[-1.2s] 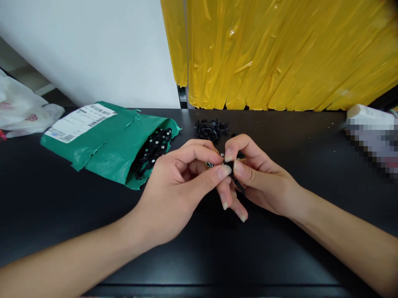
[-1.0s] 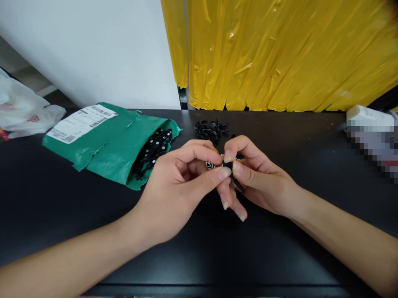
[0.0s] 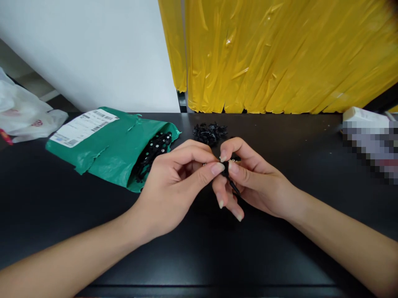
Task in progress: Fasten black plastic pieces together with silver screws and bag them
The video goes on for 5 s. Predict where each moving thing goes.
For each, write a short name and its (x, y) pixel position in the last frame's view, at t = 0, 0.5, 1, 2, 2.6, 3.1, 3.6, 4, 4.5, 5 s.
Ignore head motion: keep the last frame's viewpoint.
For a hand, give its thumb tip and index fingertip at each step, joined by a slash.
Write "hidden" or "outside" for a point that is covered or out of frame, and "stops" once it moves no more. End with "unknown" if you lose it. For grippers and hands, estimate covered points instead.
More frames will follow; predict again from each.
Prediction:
black plastic hinged assembly with screw: (228, 171) (228, 172) (227, 167) (227, 166) (209, 141) (216, 149) (221, 156) (226, 161) (217, 162) (217, 160)
left hand: (236, 167)/(224, 175) (240, 179)/(224, 171) (235, 159)/(226, 172) (229, 170)/(220, 148) (211, 139)/(208, 138) (160, 120)/(168, 118) (181, 141)/(192, 125) (201, 167)/(223, 157) (205, 170)/(196, 181) (199, 169)/(214, 165)
right hand: (225, 162)/(226, 165) (227, 164)/(228, 167) (227, 160)/(229, 161) (226, 158)/(227, 160) (219, 165)/(218, 136) (229, 152)/(226, 135) (224, 154)/(220, 145) (212, 170)/(208, 158) (218, 169)/(208, 161) (221, 164)/(218, 163)

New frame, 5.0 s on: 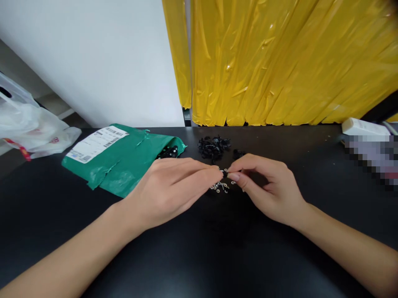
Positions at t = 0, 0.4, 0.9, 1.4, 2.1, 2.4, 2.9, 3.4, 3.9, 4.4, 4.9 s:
black plastic hinged assembly with screw: (225, 174) (230, 184) (229, 182) (228, 180) (226, 170) (225, 164) (225, 166) (230, 168) (230, 172) stops
left hand: (208, 182)/(223, 179) (214, 190)/(225, 189) (217, 187)/(214, 188) (215, 185)/(212, 188) (232, 176)/(226, 171) (235, 171)/(223, 174) (237, 172)/(223, 175) (239, 172)/(224, 176) (237, 173)/(223, 186) (233, 179)/(229, 178) (238, 177)/(227, 181)
right hand: (229, 177)/(226, 176) (222, 195)/(223, 190) (226, 190)/(225, 189) (227, 188)/(225, 185) (219, 181)/(228, 176) (222, 175)/(227, 164) (224, 178)/(224, 169) (223, 179)/(228, 169) (223, 186)/(223, 181) (222, 189)/(225, 195) (223, 183)/(220, 185)

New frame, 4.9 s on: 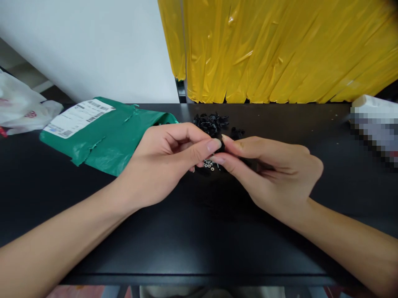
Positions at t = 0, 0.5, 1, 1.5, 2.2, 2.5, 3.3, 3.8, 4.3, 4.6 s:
black plastic hinged assembly with screw: (220, 146) (220, 146) (219, 146) (219, 144) (218, 142) (210, 137) (164, 127) hidden hidden hidden
left hand: (229, 150)/(217, 155) (225, 152)/(220, 148) (230, 160)/(220, 153) (227, 147)/(217, 153) (223, 147)/(216, 146) (219, 141)/(208, 142) (163, 128)/(163, 126) (172, 136)/(173, 136) (167, 130)/(170, 131) (154, 132)/(151, 135)
right hand: (213, 158)/(208, 158) (214, 160)/(213, 163) (212, 158)/(210, 165) (216, 154)/(212, 148) (215, 155)/(212, 147) (216, 152)/(208, 141) (236, 136)/(229, 132) (235, 138)/(227, 135) (233, 139)/(225, 137) (232, 140)/(225, 139)

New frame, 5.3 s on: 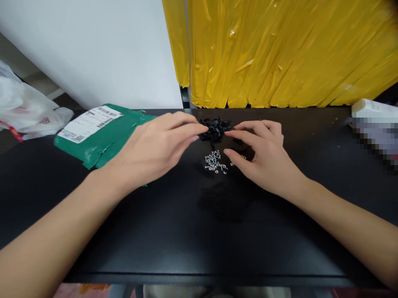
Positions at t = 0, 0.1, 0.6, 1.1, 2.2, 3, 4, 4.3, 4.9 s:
black plastic clip piece: hidden hidden hidden hidden (226, 150) (223, 143) (198, 137) (197, 135) (204, 138)
left hand: (193, 137)/(205, 129) (197, 145)/(215, 137) (202, 157)/(214, 156) (205, 154)/(213, 153) (226, 156)/(231, 142) (217, 151)/(223, 147) (210, 140)/(207, 137) (207, 138)/(208, 137) (214, 147)/(212, 137)
right hand: (227, 150)/(224, 136) (226, 152)/(223, 140) (228, 154)/(222, 156) (228, 149)/(224, 151) (228, 160)/(230, 155) (229, 158)/(228, 132) (223, 154)/(226, 151) (224, 172)/(229, 168) (230, 156)/(229, 159)

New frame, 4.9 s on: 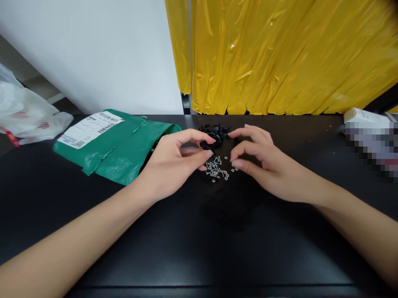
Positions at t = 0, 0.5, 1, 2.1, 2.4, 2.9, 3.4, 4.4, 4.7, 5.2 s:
black plastic clip piece: (206, 146) (216, 156) (210, 150) (217, 155) (217, 155) (214, 161) (211, 156) (210, 158) (211, 158) (214, 155)
black plastic link with eyelet: hidden (244, 149) (238, 141) (224, 159) (224, 155) (221, 159) stops
left hand: (216, 155)/(214, 145) (226, 162)/(223, 144) (223, 158)/(213, 150) (219, 162)/(216, 154) (221, 163)/(218, 154) (219, 168)/(218, 155) (222, 161)/(217, 156) (220, 163)/(211, 158) (224, 167)/(215, 158) (231, 163)/(216, 155)
right hand: (232, 163)/(230, 166) (240, 142)/(234, 140) (232, 148)/(228, 147) (223, 159)/(224, 161) (222, 159)/(221, 154) (224, 159)/(217, 160) (225, 159)/(218, 159) (224, 159)/(216, 165) (223, 161)/(219, 169) (220, 163)/(229, 174)

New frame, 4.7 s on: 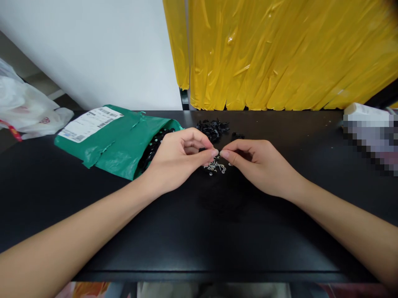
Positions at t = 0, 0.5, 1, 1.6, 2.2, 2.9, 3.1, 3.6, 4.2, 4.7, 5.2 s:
black plastic clip piece: (208, 151) (210, 148) (209, 141) (219, 148) (218, 147) (218, 145) (216, 138) (202, 127) (210, 138) (210, 141) (211, 147)
black plastic link with eyelet: (218, 154) (219, 154) (223, 145) hidden hidden (225, 145) (219, 142) (206, 134) (214, 145) (214, 148) (215, 151)
small silver screw: hidden hidden hidden hidden hidden hidden hidden hidden hidden (221, 167) (222, 154)
left hand: (221, 159)/(211, 151) (227, 155)/(212, 147) (214, 122)/(223, 141) (243, 155)/(228, 156) (227, 149)/(211, 160) (238, 150)/(225, 150) (236, 145)/(228, 141) (209, 132)/(208, 129) (217, 144)/(216, 136) (217, 152)/(215, 141) (220, 157)/(216, 146)
right hand: (219, 154)/(216, 162) (216, 155)/(226, 167) (225, 150)/(236, 168) (225, 157)/(236, 173) (219, 158)/(224, 173) (222, 156)/(220, 164) (221, 149)/(214, 164) (221, 167)/(227, 168) (220, 167)/(222, 169) (223, 168)/(223, 168) (224, 156)/(223, 160)

